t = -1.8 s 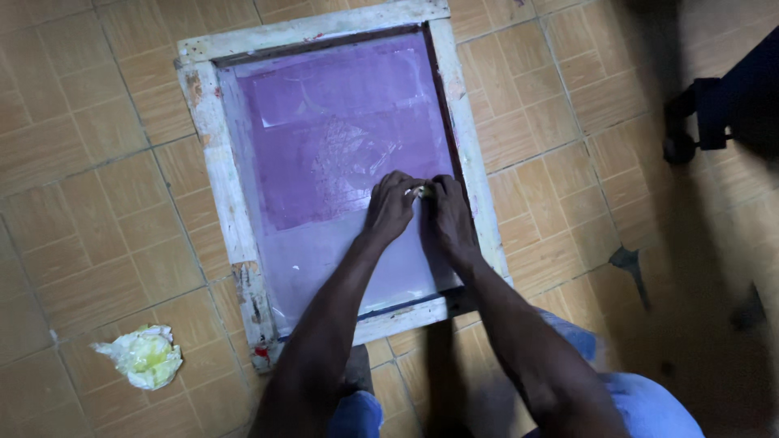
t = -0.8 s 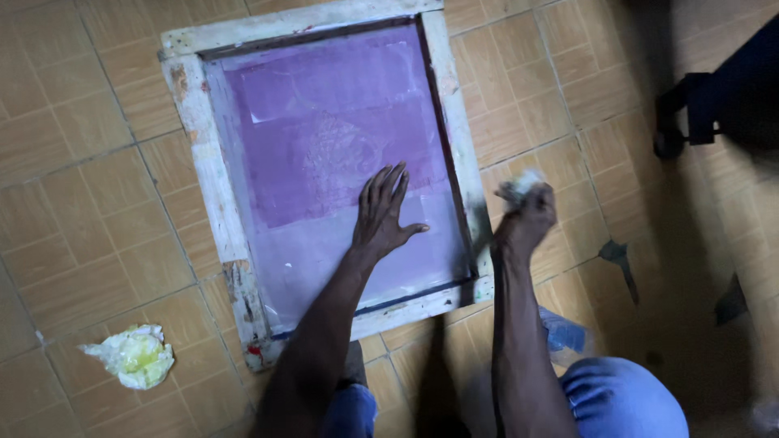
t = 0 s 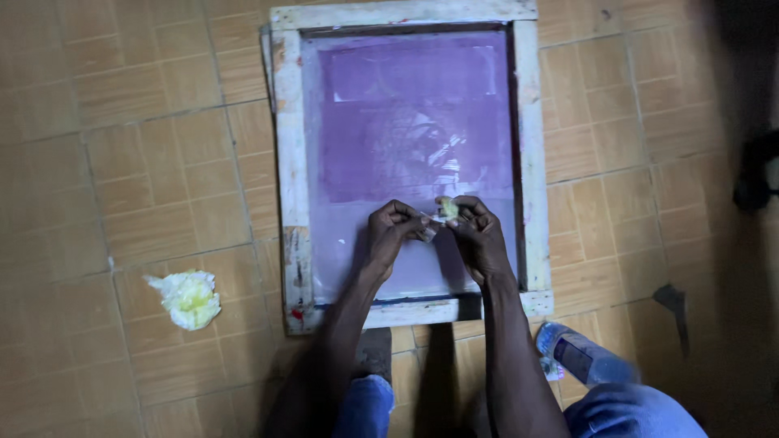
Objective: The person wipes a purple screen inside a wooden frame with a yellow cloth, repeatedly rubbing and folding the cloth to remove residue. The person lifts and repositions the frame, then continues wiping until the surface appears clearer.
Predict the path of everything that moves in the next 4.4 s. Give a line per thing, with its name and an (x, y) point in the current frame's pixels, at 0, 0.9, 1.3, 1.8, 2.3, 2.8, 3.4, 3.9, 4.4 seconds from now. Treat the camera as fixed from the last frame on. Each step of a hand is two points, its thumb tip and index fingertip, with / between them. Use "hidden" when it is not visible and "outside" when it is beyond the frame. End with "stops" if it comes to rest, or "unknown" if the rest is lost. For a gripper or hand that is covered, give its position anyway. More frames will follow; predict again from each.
white wooden frame with purple 'aak' screen: (411, 165) (411, 165) (411, 165) (411, 165) (411, 165) (407, 167) (409, 174) (399, 155) (328, 146)
small yellowish wiping wad: (446, 211) (258, 251) hidden hidden hidden hidden hidden hidden hidden
crumpled yellow and white cloth: (189, 298) (189, 298) (185, 297) (202, 292) (175, 307) (183, 306) stops
left hand: (426, 219)/(418, 215) (246, 265)/(240, 260) (186, 313)/(169, 314) (199, 302)/(179, 307) (196, 288)/(179, 283) (301, 220)/(288, 195) (327, 223)/(291, 186) (601, 143)/(495, 89) (334, 20)/outside
right hand: (445, 221)/(454, 202) (266, 258)/(265, 243) (183, 299)/(180, 285) (213, 279)/(208, 272) (267, 276)/(271, 277) (474, 208)/(484, 186) (523, 209)/(554, 197) (525, 180)/(532, 143) (486, 137)/(481, 119)

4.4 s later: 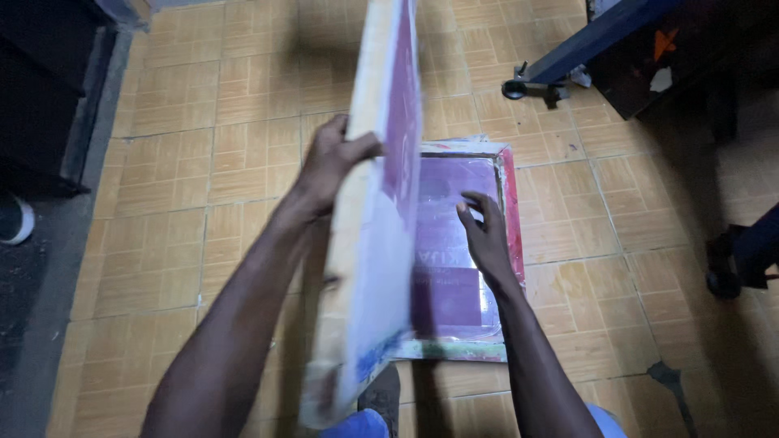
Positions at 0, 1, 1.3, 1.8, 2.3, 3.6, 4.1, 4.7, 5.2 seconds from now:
white wooden frame with purple 'aak' screen: (377, 207) (417, 246) (414, 250) (421, 234) (413, 226) (434, 225) (439, 214) (350, 214) (414, 189)
left hand: (391, 149)/(375, 139) (330, 237)/(323, 241) (326, 243)/(326, 245) (319, 239)/(321, 238) (313, 231)/(317, 228) (342, 228)/(324, 217) (408, 207)/(412, 183) (323, 178)/(329, 134) (310, 220)/(312, 193)
right hand: (465, 206)/(465, 199) (510, 276)/(527, 287) (509, 274)/(524, 287) (519, 254)/(524, 274) (518, 257)/(520, 264) (536, 225)/(548, 211) (502, 219)/(524, 190) (423, 239)/(436, 219) (530, 229)/(526, 246)

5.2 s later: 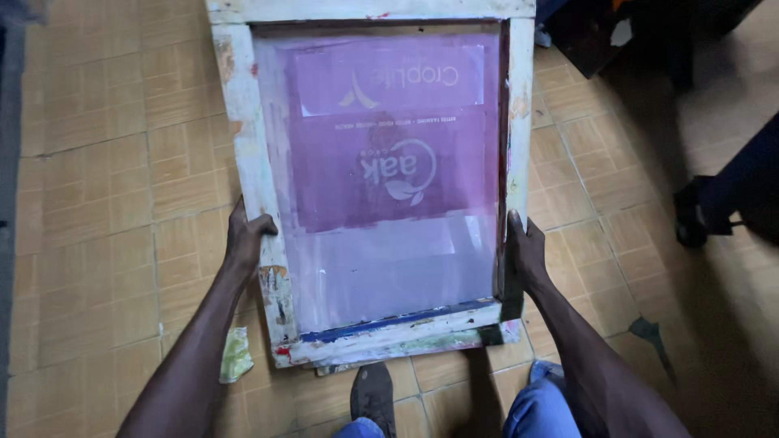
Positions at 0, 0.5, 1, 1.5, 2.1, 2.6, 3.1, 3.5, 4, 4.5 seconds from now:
white wooden frame with purple 'aak' screen: (383, 176) (377, 171) (348, 152) (365, 156) (352, 143) (353, 147) (361, 139) stops
clear plastic bottle with blue label: (548, 372) (548, 372) (548, 372) (548, 372) (548, 372) (548, 372) (548, 372) (604, 369) (618, 370) (574, 349)
left hand: (271, 228)/(269, 196) (269, 202)/(261, 196) (258, 179)/(249, 174) (272, 184)/(253, 170) (265, 176)/(234, 162) (266, 187)/(228, 165) (519, 303)/(540, 281) (545, 368)/(562, 323) (545, 370)/(571, 339) (554, 364)/(570, 317)
right hand: (511, 205)/(509, 224) (506, 217)/(515, 220) (494, 206)/(516, 196) (490, 209)/(507, 200) (495, 207)/(518, 197) (503, 221)/(524, 192) (591, 306)/(596, 284) (553, 369)/(593, 326) (569, 378)/(612, 346) (531, 359)/(561, 350)

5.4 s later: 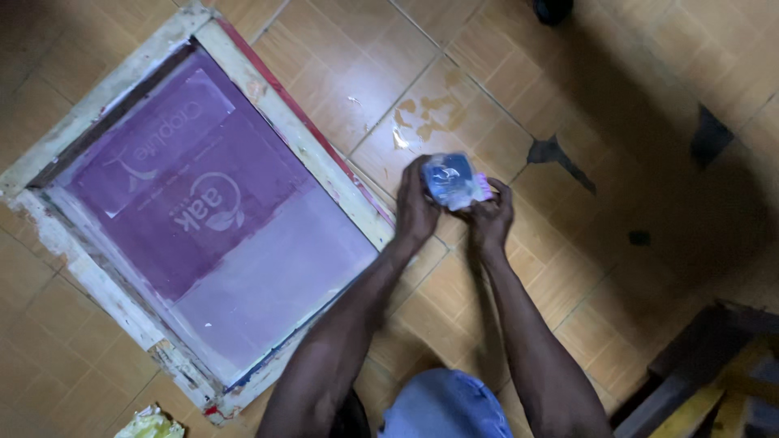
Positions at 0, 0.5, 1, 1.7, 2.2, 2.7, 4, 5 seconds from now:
white wooden frame with purple 'aak' screen: (207, 219) (207, 219) (207, 219) (221, 235) (217, 238) (216, 239) (231, 191) (346, 140)
clear plastic bottle with blue label: (448, 179) (388, 124) (379, 131) stops
small white packet with pink edge: (478, 189) (408, 160) (335, 205) stops
left hand: (433, 201)/(426, 155) (396, 152)/(371, 118) (342, 236)/(328, 194) (177, 339)/(132, 345) (169, 339)/(132, 339) (173, 341)/(136, 340) (161, 295)/(119, 281) (283, 207)/(259, 185)
right hand: (471, 200)/(491, 178) (416, 176)/(431, 146) (384, 198)/(383, 191) (331, 228)/(341, 188) (338, 222)/(348, 193) (344, 222)/(352, 192) (376, 199)/(390, 176) (444, 183)/(461, 162)

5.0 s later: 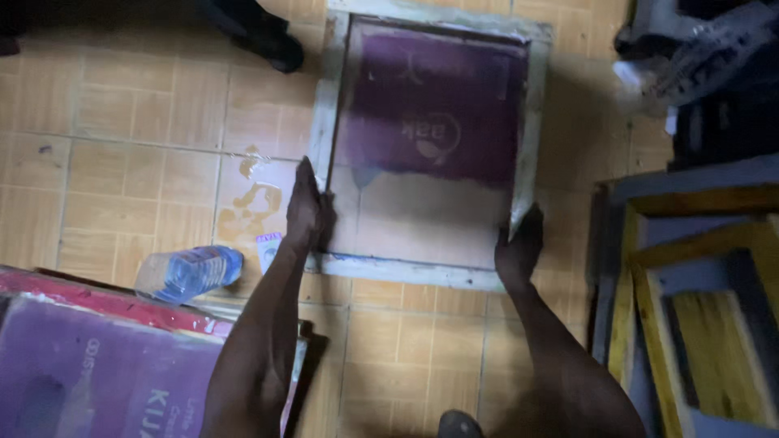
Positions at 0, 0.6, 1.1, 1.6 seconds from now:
white wooden frame with purple 'aak' screen: (426, 148) (537, 206) (632, 300) (632, 300)
left hand: (328, 194)/(306, 161) (390, 297)/(403, 274) (273, 316)/(269, 298) (223, 348)/(197, 323)
right hand: (505, 222)/(531, 209) (529, 313)/(510, 310) (451, 309)/(447, 302) (356, 270)/(357, 238)

